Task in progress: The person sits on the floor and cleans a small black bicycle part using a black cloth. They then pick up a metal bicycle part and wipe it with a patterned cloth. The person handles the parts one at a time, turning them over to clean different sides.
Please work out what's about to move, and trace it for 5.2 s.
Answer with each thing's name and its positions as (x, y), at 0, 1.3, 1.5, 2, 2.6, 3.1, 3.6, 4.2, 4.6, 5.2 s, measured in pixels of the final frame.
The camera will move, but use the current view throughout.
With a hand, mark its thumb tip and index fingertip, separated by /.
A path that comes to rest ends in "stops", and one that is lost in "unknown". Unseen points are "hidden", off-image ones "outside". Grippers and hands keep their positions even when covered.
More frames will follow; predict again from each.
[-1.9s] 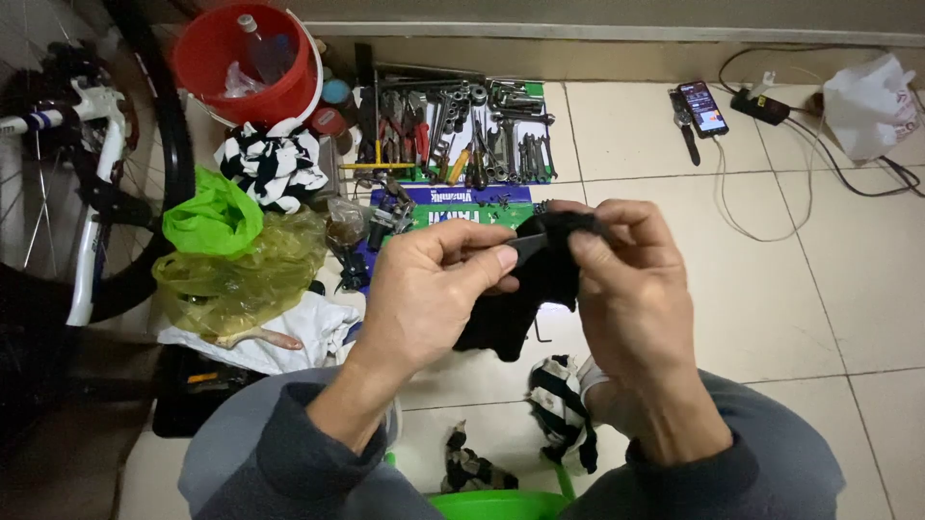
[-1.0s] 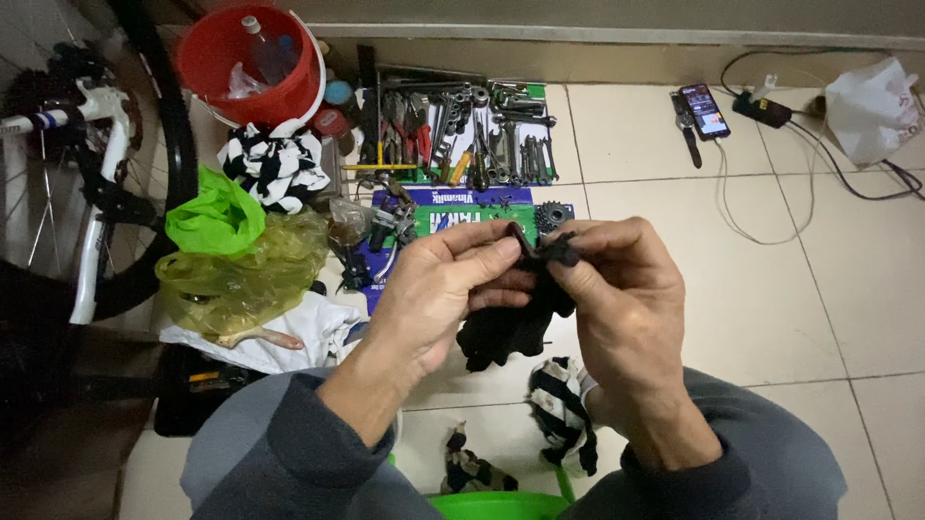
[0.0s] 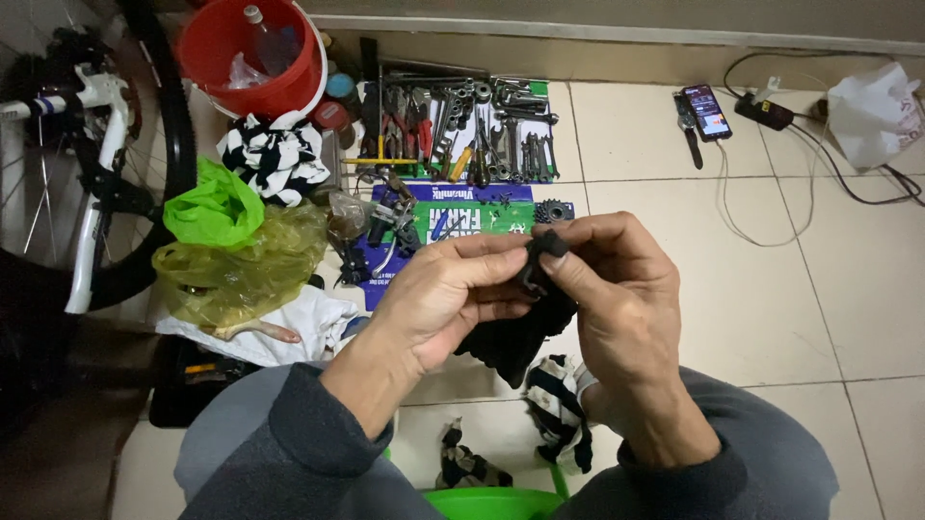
black cloth: (520, 321) (538, 305) (529, 319) (538, 311) (530, 306) (528, 301) (523, 329) (532, 305) (515, 317) (532, 305)
small flat black bicycle part: (532, 270) (536, 274) (539, 271) (541, 269) (527, 245) (520, 237) (533, 247) (532, 242) (524, 227) hidden
left hand: (523, 258)/(533, 244) (530, 275)/(543, 261) (532, 271)/(547, 261) (536, 273)/(547, 252) (521, 255)/(538, 211) (519, 243)/(528, 200) (532, 260)/(538, 212) (528, 249)/(533, 206) (522, 242)/(518, 197) (529, 258)/(549, 237)
right hand: (547, 257)/(562, 237) (569, 264)/(580, 252) (581, 251)/(599, 237) (560, 263)/(564, 250) (595, 252)/(618, 233) (571, 269)/(589, 246) (557, 275)/(562, 261) (561, 271)/(565, 253) (541, 285)/(547, 275) (567, 264)/(579, 242)

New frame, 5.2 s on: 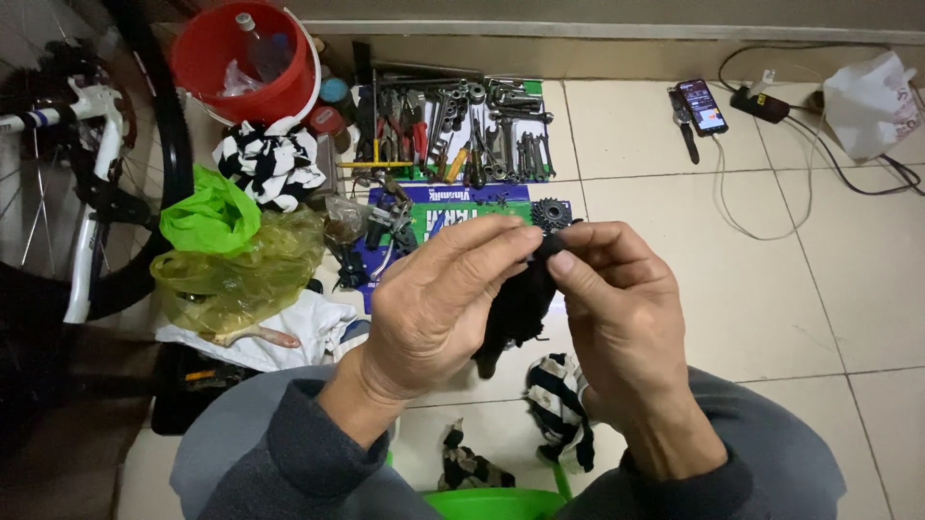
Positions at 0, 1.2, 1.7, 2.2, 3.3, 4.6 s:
black cloth: (520, 303) (525, 298) (527, 301) (533, 317) (524, 323) (522, 324)
small flat black bicycle part: hidden hidden (499, 225) (513, 235) (521, 249) (518, 250)
left hand: (514, 256)/(531, 234) (519, 263)/(533, 232) (490, 231)/(498, 193) (503, 235)/(504, 213) (506, 232)/(507, 221) (503, 234)/(500, 226)
right hand: (554, 261)/(566, 239) (560, 259)/(564, 237) (581, 245)/(592, 226) (555, 254)/(557, 239) (552, 254)/(562, 231) (540, 268)/(544, 248)

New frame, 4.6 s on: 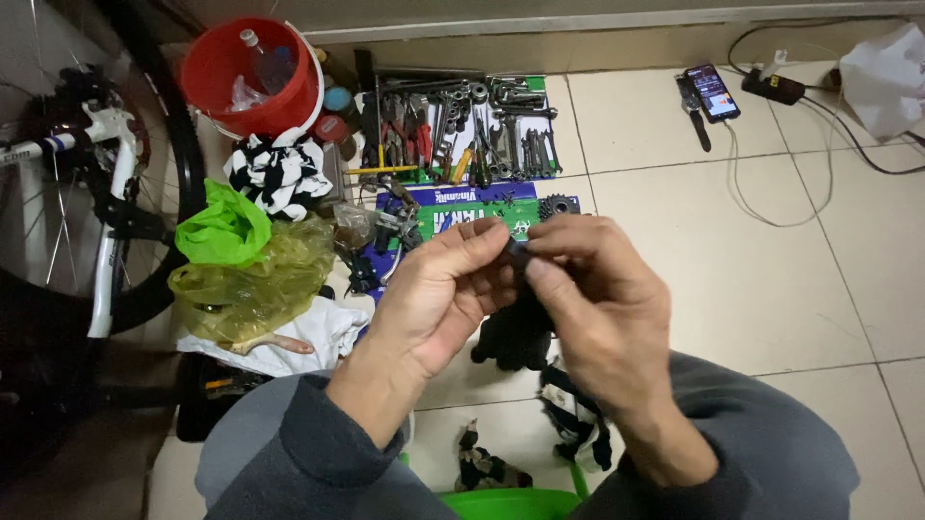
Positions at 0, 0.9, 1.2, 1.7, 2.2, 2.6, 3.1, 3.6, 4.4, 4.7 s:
black cloth: (517, 326) (516, 322) (516, 326) (502, 322) (515, 324) (519, 327) (517, 331) (520, 328) (522, 329) (531, 313)
left hand: (499, 236)/(497, 227) (510, 243)/(492, 229) (507, 245)/(492, 232) (490, 243)/(496, 223) (505, 268)/(514, 242) (520, 273)/(523, 242) (506, 267)/(512, 241) (521, 286)/(531, 229) (519, 294)/(523, 236) (506, 279)/(512, 232)
right hand: (534, 269)/(536, 249) (548, 244)/(553, 237) (542, 250)/(550, 244) (535, 277)/(536, 266) (535, 262)/(539, 254) (539, 270)/(542, 260) (528, 270)/(531, 254) (547, 268)/(546, 254) (540, 264)/(540, 257) (557, 246)/(562, 238)

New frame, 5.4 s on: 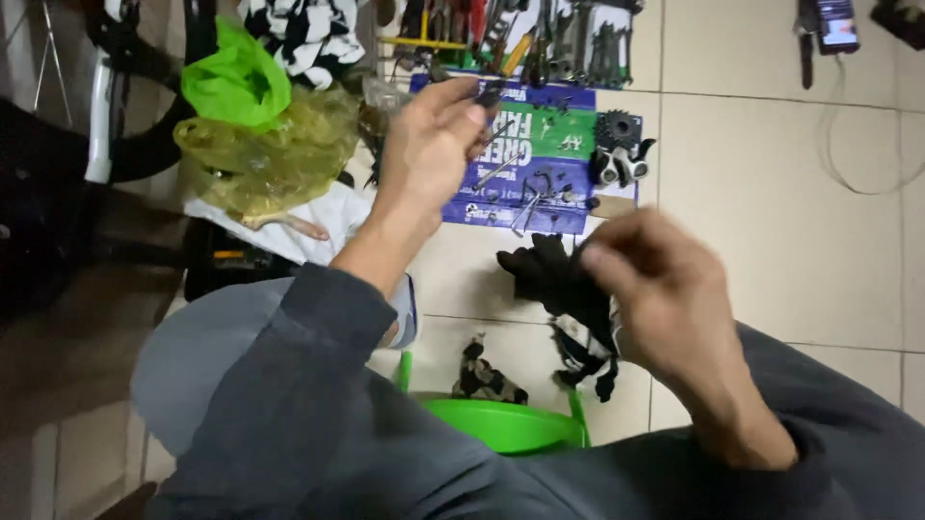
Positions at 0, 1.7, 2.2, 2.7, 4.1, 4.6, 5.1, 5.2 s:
black cloth: (556, 282) (527, 291) (558, 314) (546, 233) (561, 254) (554, 245) stops
small flat black bicycle part: (487, 98) (455, 210) (456, 207) hidden hidden (469, 186) stops
curved dark metal bracket with bolt holes: (542, 183) (542, 183) (542, 183) (542, 183) (546, 191) (559, 217) (562, 226) (565, 226)
left hand: (477, 114)/(475, 81) (458, 212)/(455, 198) (460, 211)/(454, 200) (514, 181)/(511, 178) (542, 185)/(539, 177) (563, 215)/(555, 209) (567, 212)/(561, 216) (569, 211)/(563, 213)
right hand: (586, 257)/(594, 255) (531, 375)/(540, 368) (691, 367)/(685, 389) (576, 228)/(577, 230) (600, 229)/(593, 233) (584, 217)/(589, 211) (573, 215)/(578, 208) (573, 211)/(580, 206)

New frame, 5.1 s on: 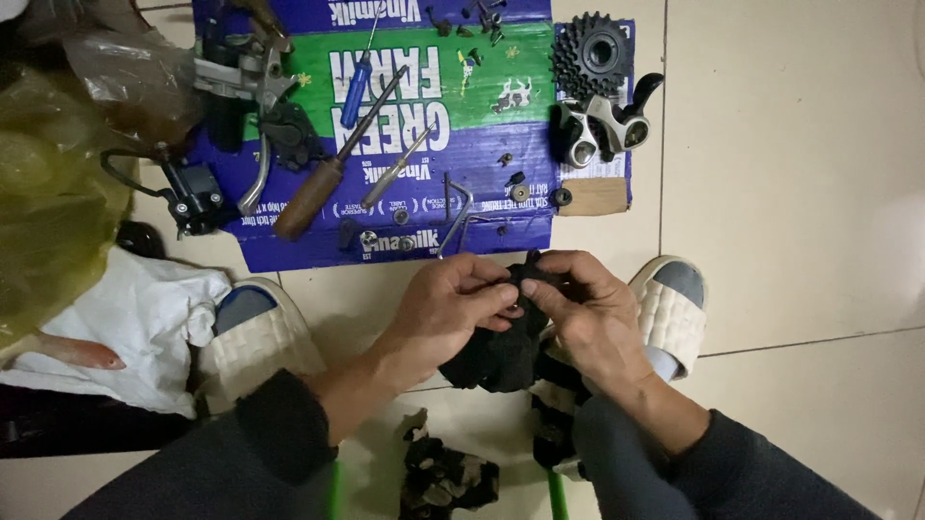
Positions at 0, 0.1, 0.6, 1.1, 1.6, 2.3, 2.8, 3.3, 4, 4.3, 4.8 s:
black cloth: (499, 344) (501, 344) (510, 336) (515, 338) (503, 336) (537, 280) (514, 331) (515, 331) (505, 327) (508, 331) (496, 340)
curved dark metal bracket with bolt holes: (515, 290) (518, 292) (523, 286) (531, 283) (525, 266) (555, 294) (537, 264) (536, 251) (537, 282) (527, 251) (545, 254)
left hand: (517, 291)/(511, 275) (521, 290)/(513, 272) (522, 284)/(520, 267) (529, 288)/(527, 273) (506, 270)/(513, 258) (542, 303)/(543, 291) (526, 281)/(526, 270) (526, 279)/(520, 256) (537, 315)/(535, 239) (513, 288)/(524, 216) (526, 285)/(545, 216)
right hand: (529, 281)/(537, 268) (529, 279)/(540, 267) (545, 255)/(561, 249) (552, 261)/(564, 254) (566, 249)/(580, 232) (582, 237)/(574, 232) (569, 255)/(567, 238) (576, 252)/(565, 219) (568, 259)/(564, 247) (579, 257)/(576, 254) (553, 269)/(574, 239)

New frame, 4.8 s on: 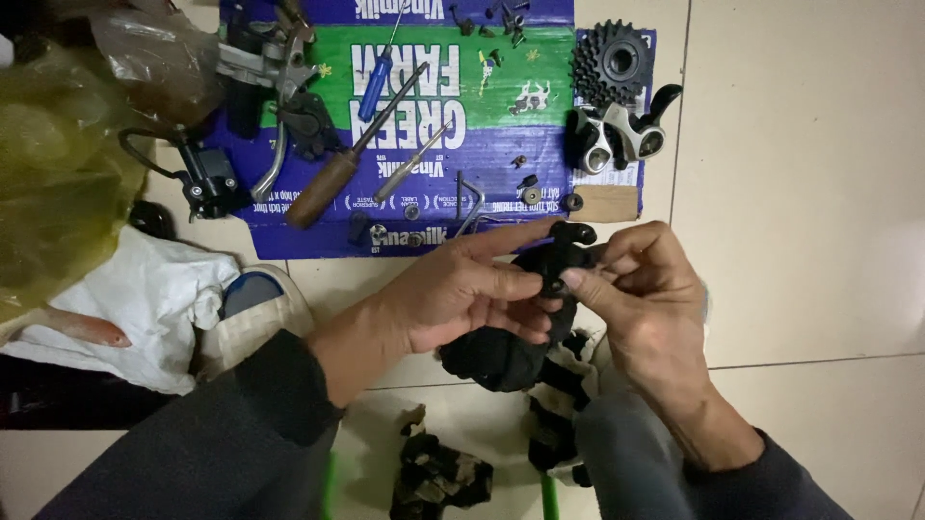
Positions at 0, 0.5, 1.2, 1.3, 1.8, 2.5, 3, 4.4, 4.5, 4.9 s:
black cloth: (506, 339) (504, 369) outside outside outside hidden hidden hidden hidden hidden
curved dark metal bracket with bolt holes: (559, 257) (570, 277) outside outside outside hidden hidden hidden hidden hidden
left hand: (539, 286)/(560, 219) (548, 318)/(574, 240) outside outside outside unknown
right hand: (566, 272)/(589, 244) (563, 284)/(578, 281) outside outside outside unknown

